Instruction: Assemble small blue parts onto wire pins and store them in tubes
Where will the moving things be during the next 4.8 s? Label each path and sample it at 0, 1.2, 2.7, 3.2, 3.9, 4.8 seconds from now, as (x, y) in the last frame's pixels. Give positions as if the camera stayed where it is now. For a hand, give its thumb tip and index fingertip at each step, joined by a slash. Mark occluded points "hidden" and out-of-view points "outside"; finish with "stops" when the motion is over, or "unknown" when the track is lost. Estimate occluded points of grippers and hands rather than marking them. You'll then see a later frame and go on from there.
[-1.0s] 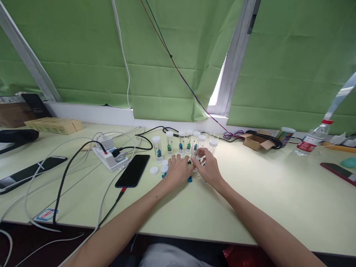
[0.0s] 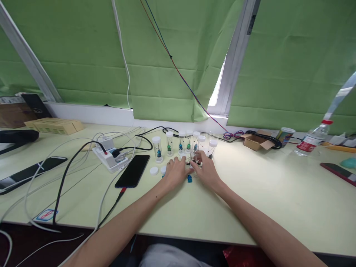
left hand: (191, 169)/(185, 163) (185, 150)/(186, 149) (190, 150)/(189, 149) (188, 150)/(189, 151) (191, 150)/(190, 148) (193, 152)/(192, 141)

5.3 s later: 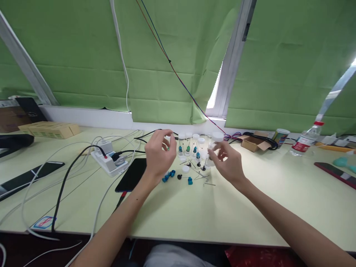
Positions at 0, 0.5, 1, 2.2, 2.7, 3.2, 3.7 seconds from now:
clear tube with dark part on pin: (214, 151) (220, 161) stops
white tube cap: (217, 136) (223, 150) stops
left hand: (173, 136)/(174, 134) (145, 167)/(139, 165) (146, 167)/(144, 163) (139, 177)/(133, 168) (127, 169)/(128, 162) (176, 182)/(179, 176) unknown
right hand: (210, 151)/(213, 147) (216, 160)/(220, 158) (218, 160)/(223, 156) (225, 160)/(229, 155) stops

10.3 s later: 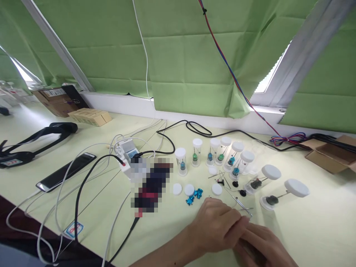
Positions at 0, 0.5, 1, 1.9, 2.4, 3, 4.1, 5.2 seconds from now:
bunch of empty clear tubes: (256, 148) hidden hidden hidden hidden hidden hidden (265, 141)
left hand: (242, 218)/(235, 231) (245, 231)/(240, 241) (222, 198)/(223, 211) (214, 180)/(215, 187) (201, 171)/(199, 180) (206, 171)/(203, 180) (207, 174)/(204, 183) (208, 176)/(207, 184)
right hand: (238, 241)/(232, 243) (237, 258)/(222, 257) (232, 259)/(213, 234) (242, 239)/(229, 228) (243, 233)/(229, 217) (255, 236)/(242, 221) (253, 158)/(247, 139) (269, 146)/(263, 139)

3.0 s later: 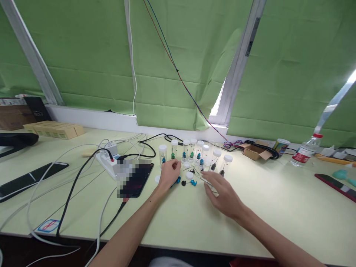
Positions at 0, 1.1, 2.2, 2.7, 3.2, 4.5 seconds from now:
bunch of empty clear tubes: hidden hidden (213, 139) (198, 131) (190, 152) (188, 157)
left hand: (181, 161)/(179, 169) (181, 162)/(179, 170) (182, 164)/(182, 171) (200, 169)/(197, 174) (201, 179)/(198, 185) (198, 179)/(197, 187)
right hand: (208, 185)/(200, 177) (210, 151)/(206, 141) (216, 141)/(213, 139) (202, 136)/(199, 131) (194, 153)/(190, 149) (186, 155)/(178, 144)

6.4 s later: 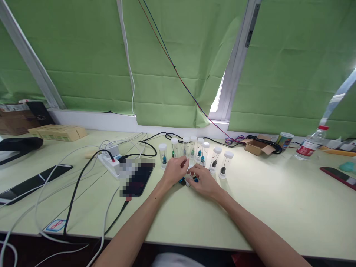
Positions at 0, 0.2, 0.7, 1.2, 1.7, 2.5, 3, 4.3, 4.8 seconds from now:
left hand: (189, 161)/(185, 169) (189, 161)/(185, 169) (190, 161)/(184, 172) (186, 173)/(184, 178) (187, 174)/(186, 179) (186, 175)/(184, 181) (190, 167)/(187, 175) (197, 170)/(194, 173) (195, 167)/(196, 166)
right hand: (188, 179)/(188, 177) (186, 183)/(186, 180) (187, 185)/(186, 183) (190, 183)/(190, 184) (189, 182)/(189, 182) (189, 182)/(190, 183) (189, 176)/(193, 177) (197, 165)/(202, 174) (201, 170)/(200, 174)

